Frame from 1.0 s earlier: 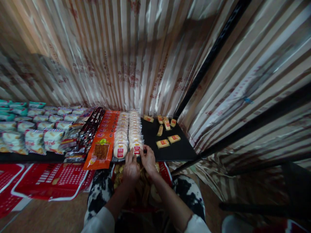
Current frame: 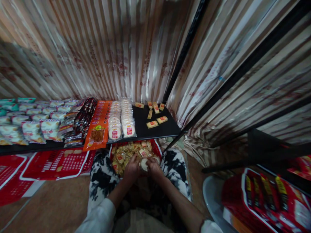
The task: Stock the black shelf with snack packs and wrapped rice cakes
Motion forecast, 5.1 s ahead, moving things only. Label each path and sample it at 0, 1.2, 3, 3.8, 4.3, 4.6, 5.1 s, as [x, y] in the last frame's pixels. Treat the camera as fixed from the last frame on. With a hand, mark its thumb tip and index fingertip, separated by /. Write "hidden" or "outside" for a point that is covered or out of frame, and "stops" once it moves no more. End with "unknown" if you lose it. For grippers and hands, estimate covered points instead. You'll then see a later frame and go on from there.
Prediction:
wrapped white rice cake with red label: [144, 164] [144, 153] [135, 153] [117, 138] [116, 135] [116, 132] [116, 131]
left hand: [138, 164]/[141, 162] [146, 165]/[141, 153] [133, 152]/[132, 152] [119, 142]/[112, 134] [117, 141]/[115, 133] [116, 138]/[115, 130] [117, 135]/[116, 129]
right hand: [149, 168]/[145, 165] [146, 151]/[147, 145] [141, 151]/[141, 145] [121, 137]/[122, 137] [128, 133]/[126, 128] [131, 132]/[129, 127] [131, 132]/[130, 127]

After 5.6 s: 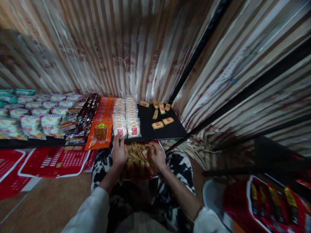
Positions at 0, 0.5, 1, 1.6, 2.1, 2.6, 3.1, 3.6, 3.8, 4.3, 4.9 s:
wrapped white rice cake with red label: hidden hidden [151, 170] [150, 168] [148, 167] [143, 163] [140, 156] [132, 168] [134, 169] [135, 152] [135, 135]
left hand: [125, 145]/[125, 137] [145, 173]/[149, 170] [147, 176]/[151, 176] [146, 178]/[150, 170] [145, 172]/[146, 165] [140, 164]/[140, 164] [134, 161]/[133, 156] [128, 169]/[128, 165] [130, 169]/[131, 165] [133, 155]/[129, 149] [131, 139]/[130, 134]
right hand: [152, 147]/[148, 145] [152, 171]/[151, 161] [154, 167]/[153, 160] [152, 164]/[153, 161] [149, 158]/[150, 161] [146, 158]/[147, 154] [146, 155]/[147, 157] unknown

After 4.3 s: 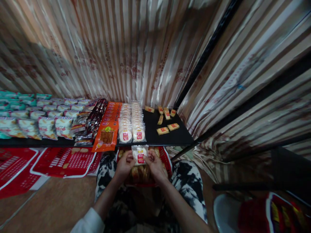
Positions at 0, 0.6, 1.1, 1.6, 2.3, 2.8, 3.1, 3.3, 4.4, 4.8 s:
wrapped white rice cake with red label: [140, 156] [140, 139] [140, 136] stops
left hand: [137, 159]/[134, 153] [135, 143]/[135, 138] [134, 142]/[132, 135] [134, 143]/[133, 136] [138, 154]/[141, 149] [149, 174]/[153, 172] [148, 176]/[152, 174] [148, 177]/[153, 177] [140, 169]/[142, 164] [140, 164]/[140, 165]
right hand: [142, 157]/[145, 154] [142, 140]/[144, 138] [143, 138]/[145, 135] [143, 136]/[145, 133] [154, 146]/[153, 143] [157, 178]/[158, 163] [159, 175]/[158, 162] [159, 175]/[159, 165] [156, 156]/[151, 163] [151, 165]/[152, 169]

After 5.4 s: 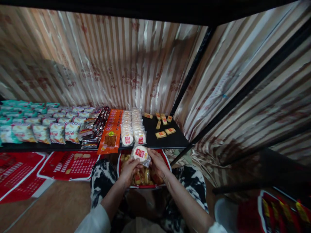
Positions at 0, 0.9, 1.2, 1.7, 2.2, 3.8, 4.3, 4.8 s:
wrapped white rice cake with red label: [140, 153] [127, 142] [127, 140] stops
left hand: [141, 158]/[139, 159] [126, 145]/[126, 142] [127, 142]/[126, 139] [128, 142]/[127, 139] [127, 139]/[127, 136] [145, 141]/[145, 133] [145, 139]/[145, 133] [140, 137]/[140, 131]
right hand: [148, 149]/[146, 153] [132, 141]/[129, 137] [131, 138]/[128, 133] [122, 128]/[121, 125] [120, 123]/[121, 123] [150, 116]/[145, 117] [146, 111]/[142, 112] [143, 109]/[142, 109]

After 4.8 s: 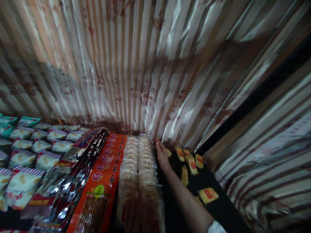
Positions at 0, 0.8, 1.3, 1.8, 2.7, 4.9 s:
left hand: [151, 222]/[153, 206] [127, 138]/[128, 137] [128, 138]/[127, 137] [126, 138]/[126, 140] [128, 142]/[126, 146] [126, 157]/[124, 158]
right hand: [157, 143]/[154, 140] [136, 135]/[135, 137] [136, 136]/[133, 135] [135, 137]/[133, 137] [132, 142]/[135, 142] [135, 153]/[135, 154]

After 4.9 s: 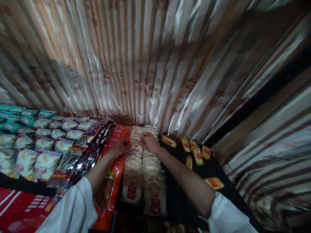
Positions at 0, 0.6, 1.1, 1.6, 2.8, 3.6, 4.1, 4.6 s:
left hand: [131, 146]/[129, 147] [129, 146]/[127, 147] [130, 148]/[129, 150] [126, 149]/[124, 152] unknown
right hand: [140, 143]/[140, 143] [140, 145]/[141, 146] [139, 147]/[139, 146] [140, 150]/[141, 151] [139, 155]/[139, 154] [137, 159]/[138, 161] [135, 166]/[137, 163] [136, 164]/[137, 164]

